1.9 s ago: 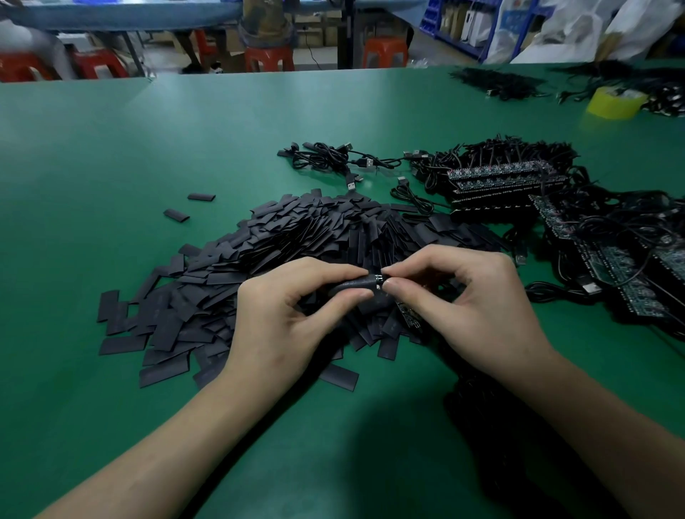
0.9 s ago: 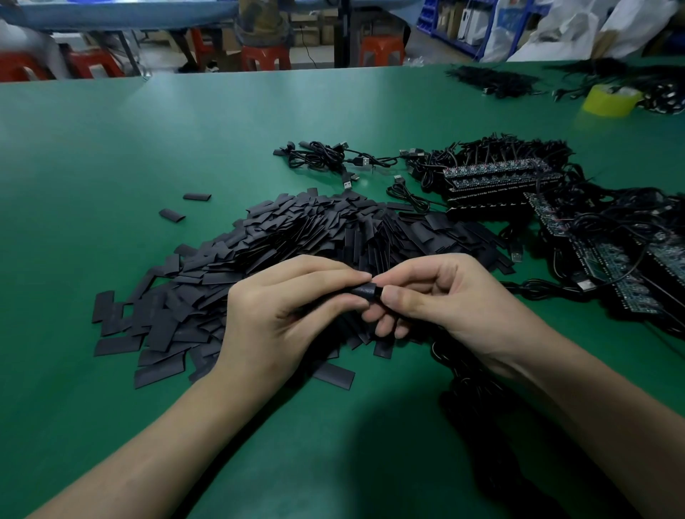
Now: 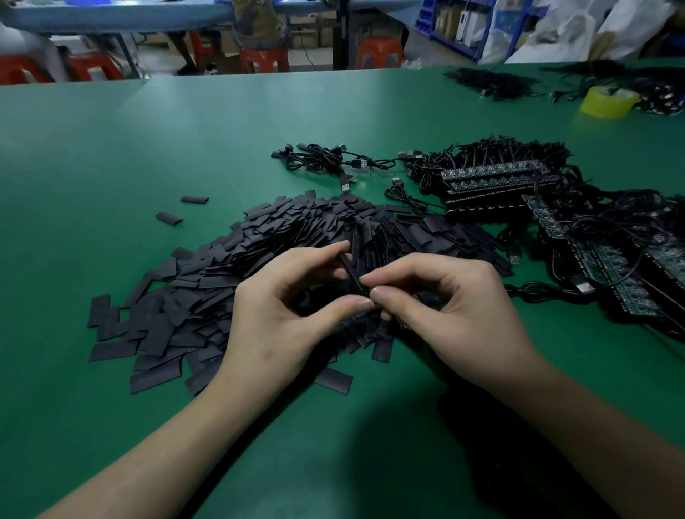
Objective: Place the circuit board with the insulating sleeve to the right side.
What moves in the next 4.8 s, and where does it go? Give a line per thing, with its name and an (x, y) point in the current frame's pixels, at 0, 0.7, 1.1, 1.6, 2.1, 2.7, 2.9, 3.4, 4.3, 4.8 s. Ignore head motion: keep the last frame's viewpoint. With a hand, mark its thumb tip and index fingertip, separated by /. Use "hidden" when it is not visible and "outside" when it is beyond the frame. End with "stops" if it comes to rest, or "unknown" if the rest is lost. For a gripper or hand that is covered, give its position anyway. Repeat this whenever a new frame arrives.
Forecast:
black insulating sleeve: (352, 273) (357, 276) (361, 277) (361, 277) (362, 281) (357, 277) (355, 278) (357, 278) (362, 284) (354, 273)
left hand: (368, 297)/(346, 242) (370, 307)/(350, 251) (376, 305)/(356, 256) (371, 301)/(358, 255) (373, 309)/(359, 259) (368, 301)/(352, 252) (363, 304)/(350, 253) (363, 304)/(350, 254) (367, 310)/(354, 260) (365, 300)/(351, 260)
right hand: (376, 290)/(366, 280) (383, 281)/(382, 282) (394, 288)/(391, 296) (390, 290)/(389, 296) (391, 294)/(385, 296) (384, 291)/(380, 292) (386, 291)/(380, 295) (386, 290)/(380, 292) (385, 292)/(383, 295) (387, 298)/(382, 302)

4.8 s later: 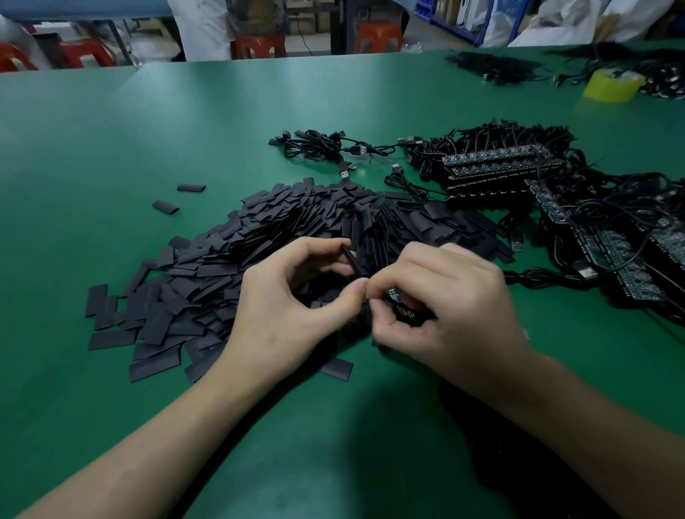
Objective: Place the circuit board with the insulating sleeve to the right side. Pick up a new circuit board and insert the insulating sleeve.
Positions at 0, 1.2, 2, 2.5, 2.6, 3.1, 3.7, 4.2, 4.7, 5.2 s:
small circuit board with black USB cable: (355, 263) (326, 89) hidden hidden hidden hidden hidden hidden hidden hidden
small circuit board with black USB cable: hidden (377, 309) (377, 309) (370, 304) (369, 299) (359, 270) (353, 270) (353, 266) (459, 117) (372, 256)
small circuit board with black USB cable: hidden (386, 305) (386, 305) (378, 300) (377, 296) (369, 263) (418, 251) (432, 263) (451, 279) hidden
small circuit board with black USB cable: hidden (395, 300) (395, 300) (386, 295) (384, 291) (378, 258) (427, 247) (441, 260) (461, 278) hidden
left hand: (364, 287)/(350, 247) (363, 282)/(356, 233) (338, 267)/(353, 247) (385, 296)/(367, 289) (378, 297)/(366, 284) (356, 277)/(355, 271) (345, 269)/(350, 266) (348, 269)/(347, 256) (376, 300)/(365, 281) (351, 273)/(366, 269)
right hand: (387, 285)/(382, 288) (319, 86)/(331, 91) (401, 320)/(437, 320) (397, 326)/(426, 325) (394, 336)/(417, 327) (362, 266)/(370, 288) (415, 253)/(427, 278) (366, 278)/(362, 285) (476, 141)/(472, 192) (369, 275)/(384, 292)

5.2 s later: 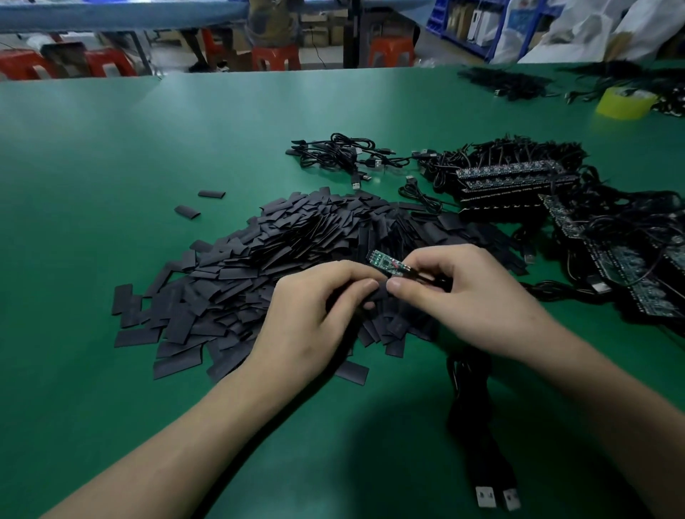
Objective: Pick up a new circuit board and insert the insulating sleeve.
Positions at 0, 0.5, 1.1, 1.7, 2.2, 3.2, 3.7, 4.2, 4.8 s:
small circuit board with black USB cable: (389, 264) (402, 252) (393, 286) (390, 303) (385, 301) (380, 287) (378, 287) (374, 289) (374, 269)
black insulating sleeve: hidden (358, 275) (359, 283) (366, 301) (373, 301) (364, 287) (363, 286) (365, 289) (367, 262)
left hand: (368, 280)/(382, 276) (363, 280)/(361, 258) (366, 290)/(365, 268) (376, 309)/(375, 284) (381, 303)/(381, 284) (369, 291)/(368, 271) (375, 288)/(377, 272) (379, 292)/(379, 274) (375, 280)/(351, 238)
right hand: (386, 282)/(400, 299) (418, 250)/(416, 289) (406, 278)/(428, 320) (400, 298)/(423, 332) (393, 300)/(398, 325) (404, 280)/(399, 278) (405, 279)/(399, 276) (400, 281)/(397, 278) (395, 287)/(392, 285)

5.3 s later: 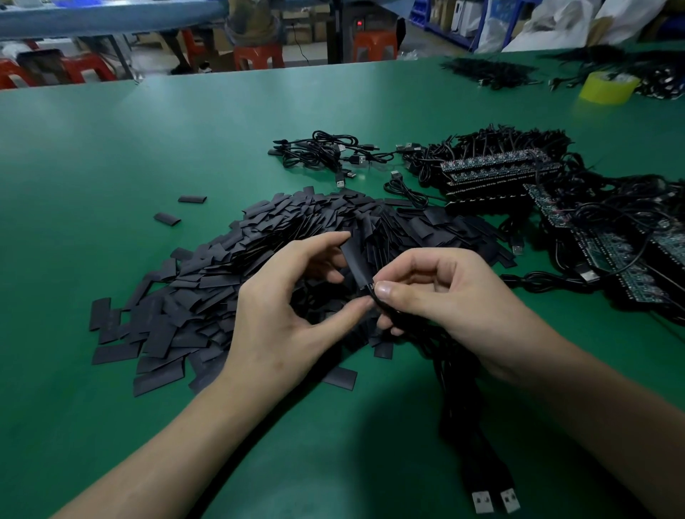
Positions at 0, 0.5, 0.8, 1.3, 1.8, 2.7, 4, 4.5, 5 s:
black insulating sleeve: (356, 262) (350, 265) (351, 264) (349, 263) (365, 266) (358, 257) (362, 270) (363, 268) (363, 274)
left hand: (374, 295)/(346, 233) (357, 296)/(342, 240) (356, 291)/(344, 237) (358, 290)/(340, 232) (370, 298)/(364, 234) (366, 282)/(336, 239) (371, 292)/(341, 251) (373, 290)/(345, 239) (376, 297)/(352, 244)
right hand: (377, 294)/(376, 294) (368, 308)/(370, 297) (367, 306)/(369, 297) (372, 294)/(363, 299) (372, 283)/(367, 291) (381, 280)/(373, 292) (379, 288)/(376, 303) (385, 285)/(370, 304) (386, 278)/(383, 274)

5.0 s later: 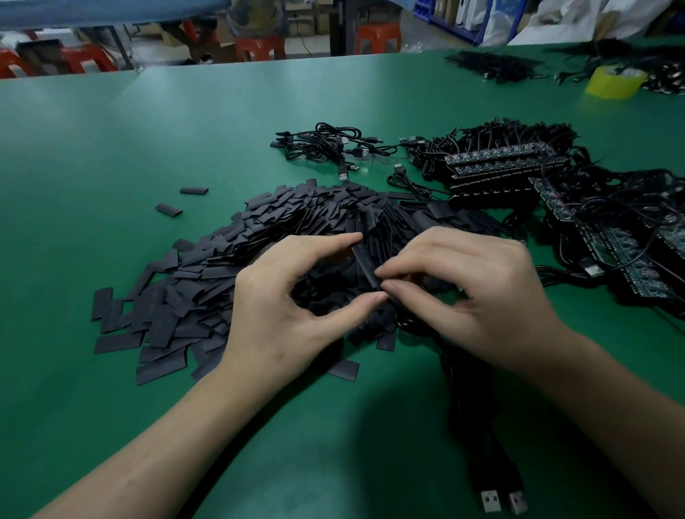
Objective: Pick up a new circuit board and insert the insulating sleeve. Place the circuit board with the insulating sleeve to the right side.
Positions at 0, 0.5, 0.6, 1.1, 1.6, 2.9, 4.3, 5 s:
small circuit board with black USB cable: (367, 268) (372, 282) (374, 282) (359, 258) (403, 227) hidden hidden hidden
black insulating sleeve: (366, 265) (371, 280) (373, 280) (356, 256) (397, 225) hidden hidden hidden
small circuit board with black USB cable: hidden hidden hidden hidden hidden (464, 275) (354, 281) (435, 164)
small circuit board with black USB cable: hidden hidden hidden hidden hidden (472, 275) (432, 281) (463, 297)
left hand: (378, 288)/(355, 235) (383, 304)/(362, 253) (382, 303)/(362, 251) (366, 279)/(343, 228) (334, 246)/(307, 207) (356, 273)/(357, 255) (359, 286)/(357, 286) (327, 260)/(319, 250)
right hand: (389, 270)/(385, 265) (396, 282)/(396, 291) (395, 286)/(396, 294) (386, 291)/(383, 293) (405, 238)/(400, 242) (449, 284)/(486, 274) (424, 274)/(436, 292) (436, 186)/(423, 211)

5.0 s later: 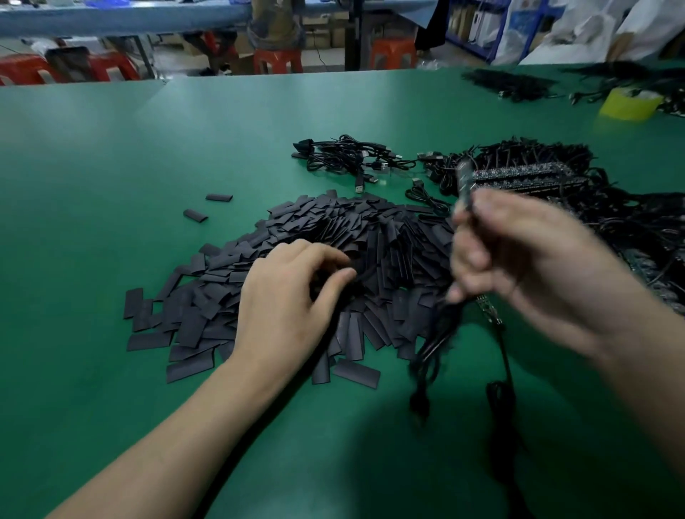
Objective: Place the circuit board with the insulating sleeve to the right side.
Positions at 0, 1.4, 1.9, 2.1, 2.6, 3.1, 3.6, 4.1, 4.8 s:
small circuit board with black USB cable: (466, 184) (399, 265) (401, 273) (399, 279) (394, 283) (391, 294) (386, 287) (384, 289) (388, 294)
left hand: (351, 269)/(344, 260) (380, 287)/(372, 264) (371, 281)/(368, 263) (369, 282)/(363, 268) (372, 289)/(367, 267) (376, 301)/(375, 278) (376, 294)/(375, 275) (381, 295)/(380, 277) (383, 296)/(383, 278)
right hand: (466, 205)/(453, 227) (392, 278)/(387, 286) (413, 259)/(415, 301) (409, 266)/(416, 308) (402, 272)/(406, 313) (398, 281)/(405, 321) (403, 289)/(402, 288) (402, 287)/(398, 286) (404, 292)/(397, 293)

